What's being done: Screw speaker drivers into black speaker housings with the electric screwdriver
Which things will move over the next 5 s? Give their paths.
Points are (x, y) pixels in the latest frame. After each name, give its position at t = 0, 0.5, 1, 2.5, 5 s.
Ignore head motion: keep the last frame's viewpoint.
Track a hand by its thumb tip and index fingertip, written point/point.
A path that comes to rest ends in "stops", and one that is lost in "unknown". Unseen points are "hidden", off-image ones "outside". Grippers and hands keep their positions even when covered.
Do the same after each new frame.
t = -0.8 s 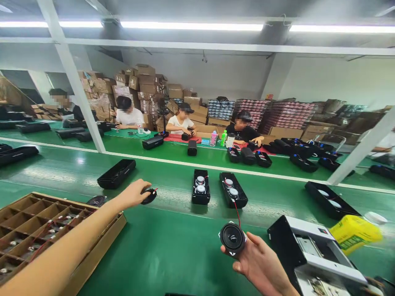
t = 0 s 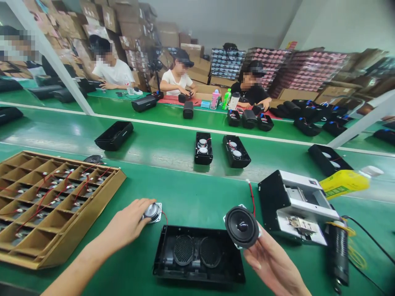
round speaker driver with red wire: (242, 227) (218, 216) (215, 242) (210, 245) (259, 266)
round speaker driver with red wire: (152, 212) (184, 217) (183, 241) (184, 255) (191, 241)
black speaker housing: (199, 255) (199, 255) (199, 255) (196, 258) (183, 237)
black electric screwdriver with yellow cord: (338, 252) (338, 252) (338, 252) (338, 252) (328, 247)
left hand: (147, 216)/(154, 205) (179, 222)/(179, 208) (181, 250)/(183, 231) (184, 249)/(189, 245) unknown
right hand: (253, 230)/(243, 217) (218, 222)/(221, 209) (218, 258)/(214, 227) (220, 256)/(210, 244) (346, 243)/(353, 246)

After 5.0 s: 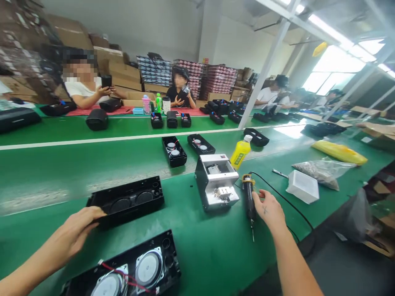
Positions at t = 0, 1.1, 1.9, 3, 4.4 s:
black speaker housing: (127, 273) (145, 285) (152, 272) (165, 268) (164, 267)
black electric screwdriver with yellow cord: (249, 200) (293, 199) (265, 153) (240, 185) (200, 183)
right hand: (253, 191)/(257, 192) (318, 187)/(290, 176) (260, 168)/(240, 159) (268, 182)/(214, 195) (209, 207)/(185, 207)

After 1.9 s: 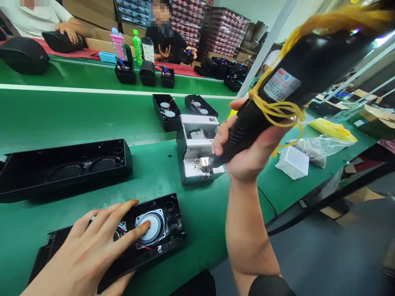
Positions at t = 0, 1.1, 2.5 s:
black speaker housing: (117, 243) (133, 238) (133, 238)
black electric screwdriver with yellow cord: (281, 95) (210, 156) (154, 150)
left hand: (125, 255)/(147, 225) (147, 234)/(149, 214) (150, 236)/(149, 216)
right hand: (271, 114)/(233, 106) (291, 133)/(166, 158) (161, 182)/(133, 180)

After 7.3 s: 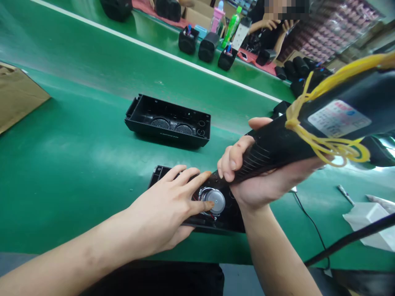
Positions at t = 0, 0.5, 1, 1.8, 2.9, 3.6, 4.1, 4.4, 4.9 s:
black speaker housing: (197, 203) (198, 201) (201, 202) (206, 202) (204, 203) (208, 207) (204, 203) stops
black electric screwdriver with yellow cord: (305, 132) (316, 142) outside outside outside outside hidden hidden (319, 115)
left hand: (193, 226)/(214, 205) (196, 225)/(215, 206) (192, 219)/(216, 205) (187, 210)/(213, 206) (182, 209)/(211, 205) unknown
right hand: (342, 136)/(254, 124) (313, 168)/(233, 146) unknown

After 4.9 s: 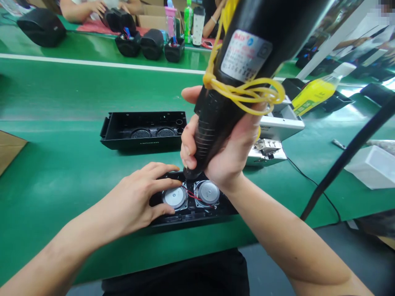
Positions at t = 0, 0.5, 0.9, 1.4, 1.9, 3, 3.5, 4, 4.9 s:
black speaker housing: (189, 200) (189, 201) (188, 201) (191, 202) (195, 203) (210, 197) (210, 197) (195, 198) (182, 200)
black electric screwdriver with yellow cord: (230, 82) (210, 97) (203, 96) (185, 99) (176, 104) hidden outside hidden (104, 86)
right hand: (276, 59)/(200, 132) (244, 83)/(189, 140) (231, 79)/(185, 134) (220, 122)/(180, 145) (201, 137)/(171, 156) unknown

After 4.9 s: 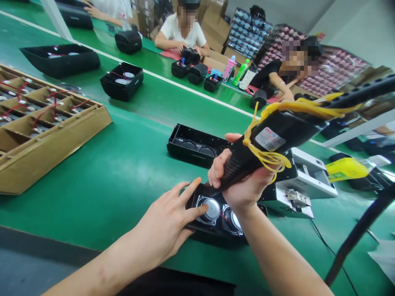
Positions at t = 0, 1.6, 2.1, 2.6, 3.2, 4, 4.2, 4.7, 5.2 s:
black speaker housing: (219, 215) (224, 212) (214, 198) (222, 216) (218, 215) (222, 215) stops
black electric screwdriver with yellow cord: (265, 144) (232, 164) (346, 182) outside outside outside outside (392, 250) outside
left hand: (186, 224)/(209, 207) (193, 219)/(206, 208) (181, 201)/(197, 185) (212, 231)/(235, 213) (212, 222)/(239, 214) (216, 230)/(237, 220) (217, 233)/(238, 219) (219, 236)/(238, 220) (226, 237)/(238, 220)
right hand: (280, 157)/(226, 143) (249, 169)/(209, 153) unknown

